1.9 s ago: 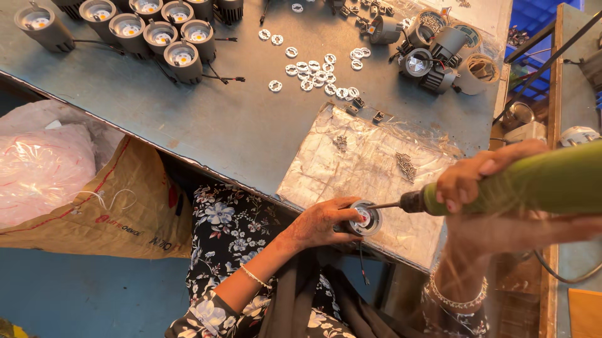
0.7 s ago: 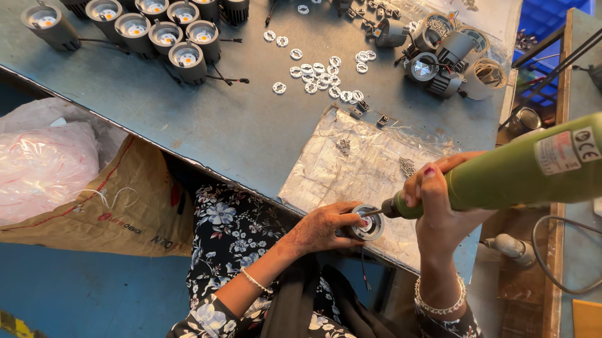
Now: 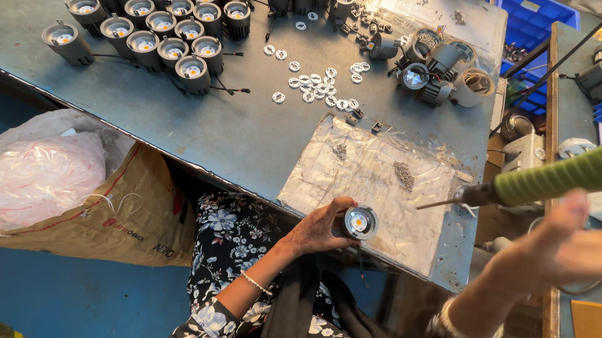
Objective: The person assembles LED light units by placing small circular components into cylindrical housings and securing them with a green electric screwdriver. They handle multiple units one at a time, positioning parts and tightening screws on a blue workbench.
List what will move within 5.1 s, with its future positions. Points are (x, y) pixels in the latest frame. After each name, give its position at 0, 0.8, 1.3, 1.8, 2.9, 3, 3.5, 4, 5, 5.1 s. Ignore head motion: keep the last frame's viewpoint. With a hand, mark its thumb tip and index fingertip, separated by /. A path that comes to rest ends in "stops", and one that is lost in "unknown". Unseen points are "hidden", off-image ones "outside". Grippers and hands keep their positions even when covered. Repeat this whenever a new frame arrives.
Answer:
green electric screwdriver: (546, 181) (572, 174) (596, 168) stops
gray finned LED housing with cable: (357, 223) (363, 211) (362, 212) (362, 214) (365, 214) (367, 214) (364, 213) (363, 215) (372, 211) (369, 212)
small black hinge bracket: (376, 128) (376, 128) (376, 128) (376, 128) (396, 187) (393, 202) (380, 213) stops
left hand: (358, 246)/(354, 203) (365, 235)/(368, 192) (366, 231)/(371, 209) (372, 235)/(373, 213) (375, 235)/(379, 212) (375, 235)/(378, 211) (373, 235)/(374, 207) (373, 236)/(374, 200) (371, 224)/(375, 212) (367, 222)/(374, 212)
right hand: (564, 204)/(591, 215) (364, 232)/(382, 210) (367, 249)/(368, 238) (386, 227)/(383, 221) (394, 199)/(398, 184) (394, 214)/(397, 199) (378, 225)/(374, 206) (379, 223)/(376, 214) (361, 235)/(378, 208) (350, 232)/(376, 209)

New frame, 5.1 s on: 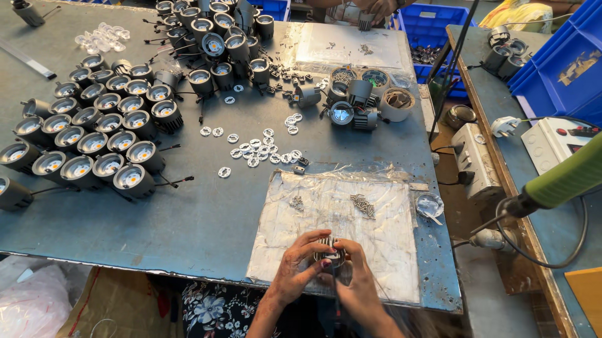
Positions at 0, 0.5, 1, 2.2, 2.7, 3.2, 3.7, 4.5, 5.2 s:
green electric screwdriver: (566, 178) (566, 178) (566, 178) (566, 178) (566, 178) (566, 178) (566, 178) (453, 171) (422, 177)
gray finned LED housing with cable: (328, 253) (324, 251) (325, 251) (320, 254) stops
small black hinge bracket: (334, 255) (328, 254) (328, 255) (322, 257) (324, 260) hidden hidden (318, 267) (319, 266)
left hand: (328, 264)/(332, 251) (326, 263)/(330, 249) (326, 263)/(330, 251) (324, 265)/(328, 251) (326, 268)/(329, 253) (326, 267)/(326, 252) (326, 267)/(328, 251) (324, 276)/(327, 259) (325, 276)/(329, 259)
right hand: (319, 278)/(335, 246) (351, 252)/(348, 229) (369, 219)/(371, 215) (362, 238)/(363, 223) (356, 243)/(357, 237) (334, 252)/(330, 252) (335, 249)/(340, 233) (507, 166)/(430, 178) (460, 207)/(388, 197)

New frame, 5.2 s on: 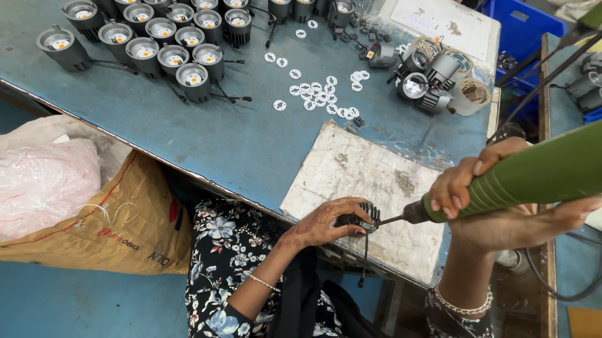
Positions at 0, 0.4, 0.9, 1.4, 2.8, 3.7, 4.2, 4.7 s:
green electric screwdriver: (522, 177) (518, 173) (523, 168) (515, 167) (505, 165) (483, 157) (481, 171) (471, 170)
left hand: (363, 238)/(369, 224) (364, 237)/(369, 223) (363, 237)/(368, 224) (364, 235)/(370, 222) (361, 235)/(369, 221) (363, 234)/(370, 220) (363, 233)/(370, 216) (370, 242)/(379, 203)
right hand: (588, 215)/(484, 183) (600, 208)/(479, 188) outside/(489, 185) outside/(487, 183) outside/(480, 179) (562, 202)/(451, 171) (559, 204)/(455, 178) (556, 201)/(452, 173)

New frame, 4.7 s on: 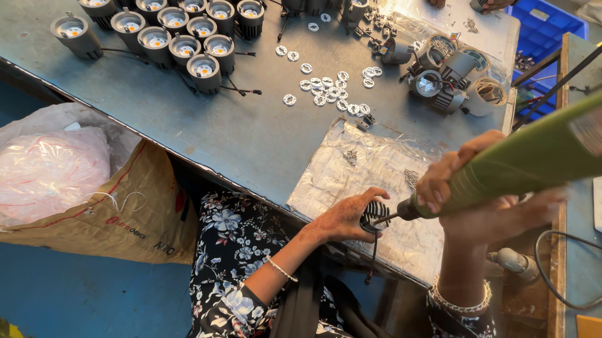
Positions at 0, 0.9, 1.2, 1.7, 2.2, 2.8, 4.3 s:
green electric screwdriver: (517, 162) (545, 188) (542, 186) (540, 194) (537, 198) (534, 204) (534, 191)
right hand: (577, 203)/(466, 171) outside/(515, 196) outside/(505, 198) outside/(505, 197) (592, 241)/(504, 189) (477, 179)/(498, 177) (500, 181)/(511, 181)

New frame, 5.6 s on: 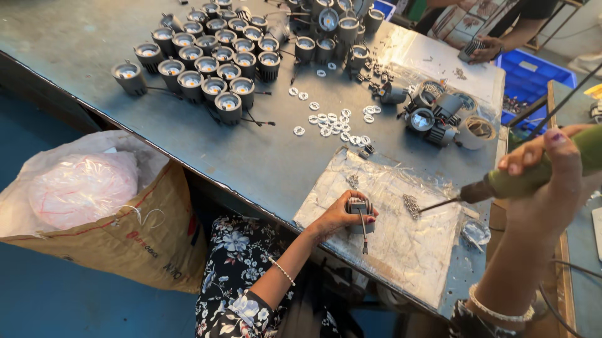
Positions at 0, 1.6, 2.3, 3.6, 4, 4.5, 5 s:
green electric screwdriver: (541, 169) hidden outside stops
gray finned LED housing with cable: (359, 213) (168, 90) (183, 86) stops
gray finned LED housing with loose wires: (420, 120) (420, 120) (420, 120) (383, 214) (404, 229) (410, 246) (404, 241)
left hand: (369, 220)/(364, 199) (165, 96)/(143, 86) (416, 107)/(404, 112) (415, 224)/(397, 196) (436, 246)/(414, 207) (425, 259)/(412, 218) (420, 255)/(402, 215)
right hand: (552, 141)/(552, 146) (369, 216)/(375, 209) (372, 221)/(377, 219) (404, 233)/(409, 219) (440, 241)/(443, 229) (429, 248)/(425, 240) (436, 229)/(430, 218)

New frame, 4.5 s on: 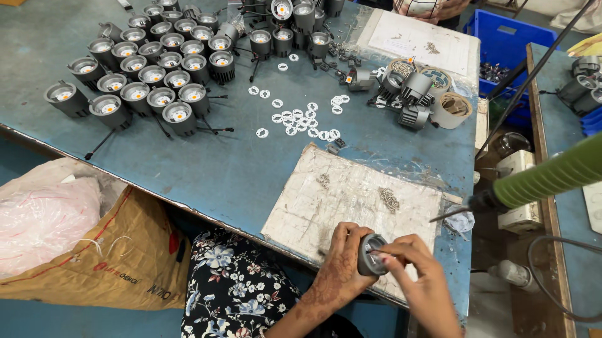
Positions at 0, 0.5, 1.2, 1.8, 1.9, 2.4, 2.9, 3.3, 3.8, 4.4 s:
gray finned LED housing with loose wires: (373, 254) (367, 249) (353, 232) (355, 234) (355, 234) (354, 236) (353, 239) (354, 239) (355, 237) (350, 242)
left hand: (383, 271)/(368, 228) (380, 265)/(359, 224) (369, 231)/(360, 205) (360, 221)/(358, 211) (360, 221)/(359, 211) (351, 220)/(362, 208) (355, 223)/(349, 194) (345, 219)/(350, 212) stops
right hand: (385, 259)/(382, 250) (391, 239)/(385, 227) (376, 221)/(375, 211) (374, 220)/(375, 208) (373, 217)/(373, 206) (366, 220)/(363, 205) (371, 220)/(374, 206) (364, 225)/(363, 210) (368, 223)/(365, 215) (343, 262)/(345, 217)

